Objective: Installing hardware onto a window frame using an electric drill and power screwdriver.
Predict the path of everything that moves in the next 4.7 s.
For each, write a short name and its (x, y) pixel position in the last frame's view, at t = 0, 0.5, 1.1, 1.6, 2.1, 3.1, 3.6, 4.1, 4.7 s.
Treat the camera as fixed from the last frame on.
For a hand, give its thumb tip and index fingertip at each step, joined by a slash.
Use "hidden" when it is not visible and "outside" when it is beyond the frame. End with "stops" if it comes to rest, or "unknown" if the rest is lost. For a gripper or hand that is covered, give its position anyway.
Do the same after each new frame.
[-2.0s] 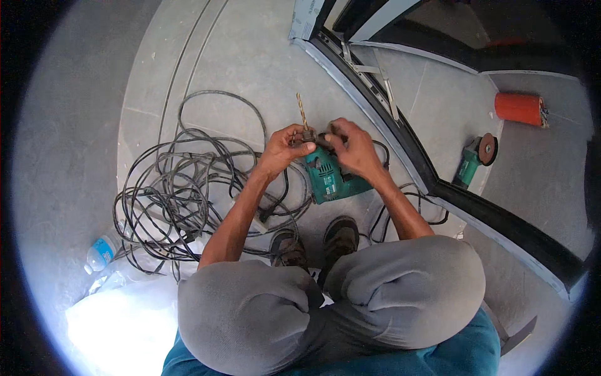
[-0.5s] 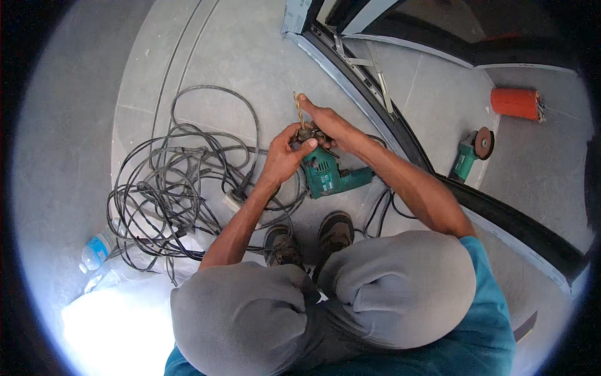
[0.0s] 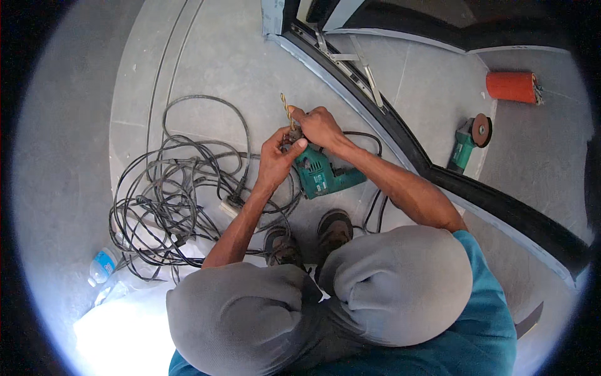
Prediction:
green corded electric drill: (316, 173) (322, 175) (325, 177) (324, 177) (323, 178) (322, 174) (323, 176) (324, 175) (327, 188)
thick gold drill bit: (286, 109) (303, 113) (293, 111) (295, 113) (293, 115) (254, 120) stops
thin silver drill bit: hidden hidden hidden hidden hidden (279, 112) (291, 112) (296, 117) (298, 142)
bunch of metal chuck keys: (300, 134) (319, 143) (306, 130) (314, 125) (313, 122) stops
left hand: (305, 142)/(302, 131) (313, 146)/(309, 134) (307, 143)/(308, 134) (313, 141)/(310, 136) (316, 146)/(303, 139) (280, 103)/(282, 102) (296, 109)/(297, 107) (300, 116)/(305, 111) (302, 150)/(307, 140)
right hand: (287, 114)/(302, 125) (302, 105)/(306, 133) (303, 122)/(299, 123) (328, 131)/(323, 122) (315, 131)/(319, 110) (335, 136)/(336, 126) (299, 148)/(305, 124) (303, 142)/(303, 113) (310, 169)/(305, 136)

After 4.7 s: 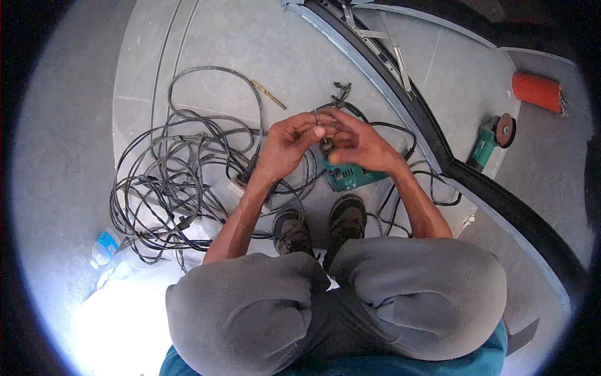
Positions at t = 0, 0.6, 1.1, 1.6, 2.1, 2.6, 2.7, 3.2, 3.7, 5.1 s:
thin silver drill bit: (318, 120) (318, 135) (327, 148) (324, 150) (322, 148) (324, 152) (326, 151) (327, 146) (317, 136) (313, 133)
left hand: (322, 130)/(328, 119) (323, 144)/(328, 134) (328, 161)/(333, 152) (328, 159)/(333, 150) (328, 158)/(333, 149) (328, 163)/(334, 154) (328, 161)/(334, 152) (329, 156)/(332, 152) (320, 142)/(323, 138) (318, 139)/(317, 135)
right hand: (330, 151)/(326, 114) (338, 171)/(322, 129) (333, 196)/(323, 134) (329, 193)/(329, 132) (337, 191)/(331, 132) (333, 193)/(331, 130) (334, 196)/(329, 132) (326, 183)/(323, 128) (329, 173)/(326, 128) (326, 170)/(321, 127)

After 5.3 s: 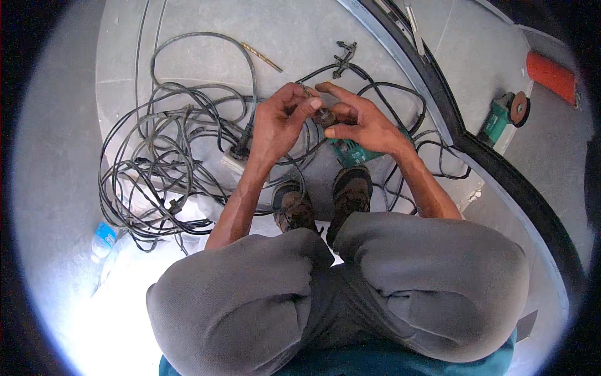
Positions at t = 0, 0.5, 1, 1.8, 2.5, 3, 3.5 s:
green corded electric drill: (348, 148) (348, 147) (348, 146) (353, 140) (338, 144) (335, 144) (332, 145)
thin silver drill bit: (309, 95) (307, 89) (309, 94) (312, 77) stops
bunch of metal chuck keys: (345, 57) (345, 57) (345, 57) (345, 58) (366, 70) (331, 98) (327, 100)
left hand: (316, 102)/(312, 100) (316, 95)/(314, 94) (328, 121)/(331, 107) (331, 106)/(334, 92) (316, 99)/(327, 93) (313, 95)/(324, 93) (318, 100)/(328, 93)
right hand: (331, 138)/(320, 93) (325, 133)/(324, 90) (328, 132)/(321, 84) (351, 61)/(364, 61) (365, 73)/(369, 63) (343, 103)/(338, 92) (332, 111)/(325, 92)

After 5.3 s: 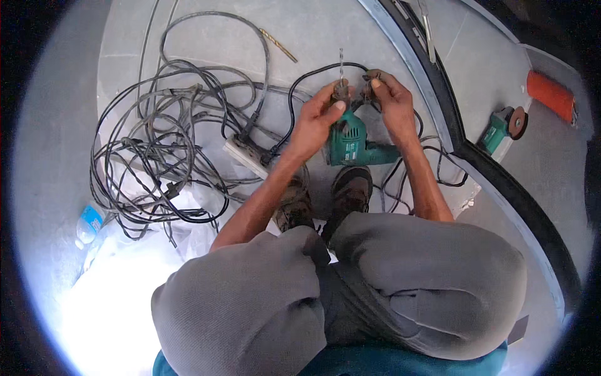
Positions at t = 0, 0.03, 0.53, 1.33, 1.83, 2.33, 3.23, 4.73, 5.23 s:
green corded electric drill: (348, 140) (349, 141) (350, 142) (352, 145) (351, 152) (348, 154) (348, 145) (358, 152) (351, 152)
thin silver drill bit: (342, 64) (343, 68) (341, 69) (336, 68) (336, 71) (329, 73) (329, 73) (334, 79) (306, 76)
bunch of metal chuck keys: (371, 81) (373, 83) (359, 98) (357, 90) hidden hidden (351, 92) hidden (317, 36)
left hand: (349, 105)/(346, 87) (348, 106)/(347, 88) (350, 105)/(346, 89) (351, 95)/(346, 92) (352, 96)/(340, 90) (345, 93)/(336, 91) (350, 111)/(336, 95) (353, 96)/(343, 95) (322, 92)/(325, 97)
right hand: (373, 83)/(368, 82) (374, 83)/(369, 80) (368, 104)/(362, 90) (357, 99)/(353, 85) (359, 96)/(353, 89) (352, 91)/(347, 92) (354, 102)/(352, 90) (363, 90)/(359, 98) (343, 66)/(346, 49)

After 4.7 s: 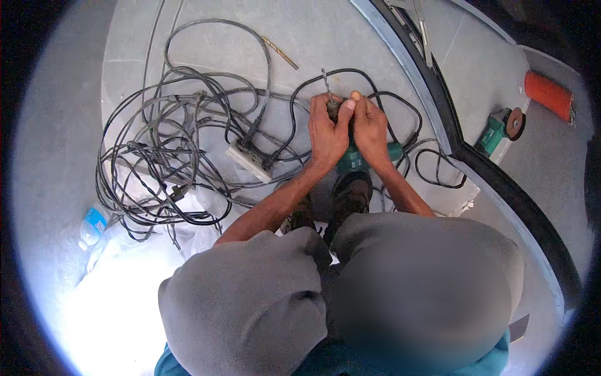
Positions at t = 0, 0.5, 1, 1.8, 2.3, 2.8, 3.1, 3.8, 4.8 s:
green corded electric drill: (352, 154) (345, 154) (331, 97) (377, 92) (355, 75) (369, 84) (358, 77) (411, 24) (400, 20)
thin silver drill bit: (327, 84) (299, 82) outside outside outside outside outside outside outside
left hand: (346, 100)/(336, 99) (315, 97)/(319, 101) (317, 7)/(316, 32) (381, 24)/(369, 35) (360, 5)/(360, 27) (363, 10)/(367, 35) (354, 7)/(352, 26) unknown
right hand: (356, 94)/(352, 102) (335, 71)/(338, 54) (362, 140)/(372, 79) (378, 157)/(397, 81) (369, 174)/(383, 62) (356, 135)/(395, 81) (350, 125)/(381, 74) (406, 59)/(404, 32) (393, 57)/(395, 31)

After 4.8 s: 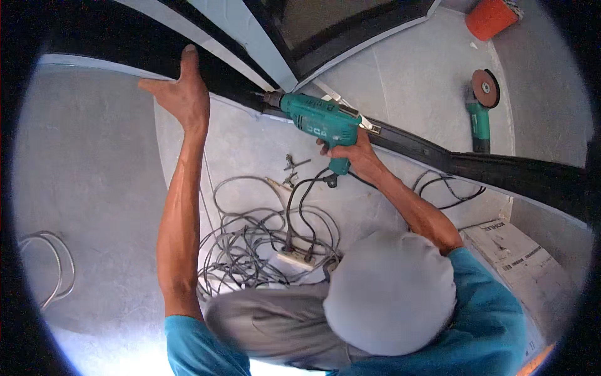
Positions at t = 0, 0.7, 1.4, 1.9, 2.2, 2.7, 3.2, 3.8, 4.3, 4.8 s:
green corded electric drill: (322, 120) (328, 114) (331, 112) (332, 115) (331, 115) (318, 114) (308, 110) (311, 109) (352, 138) (377, 132)
thin silver drill bit: (256, 93) (258, 91) (257, 91) (258, 91) (257, 92) (247, 90) hidden hidden (278, 112) (278, 93)
left hand: (196, 47)/(168, 54) (195, 49)/(164, 49) (184, 49)/(167, 46) (177, 49)/(169, 50) (166, 67)/(129, 60) (168, 59)/(134, 52) (179, 49)/(176, 43) (173, 63)/(167, 65) (182, 58)/(156, 59) (205, 79)/(177, 75)
right hand: (333, 152)/(326, 129) (338, 145)/(325, 121) (344, 147)/(330, 124) (341, 152)/(333, 133) (341, 152)/(333, 134) (329, 149)/(325, 134) (319, 144)/(308, 122) (322, 144)/(312, 125) (362, 174)/(350, 146) (389, 178)/(383, 135)

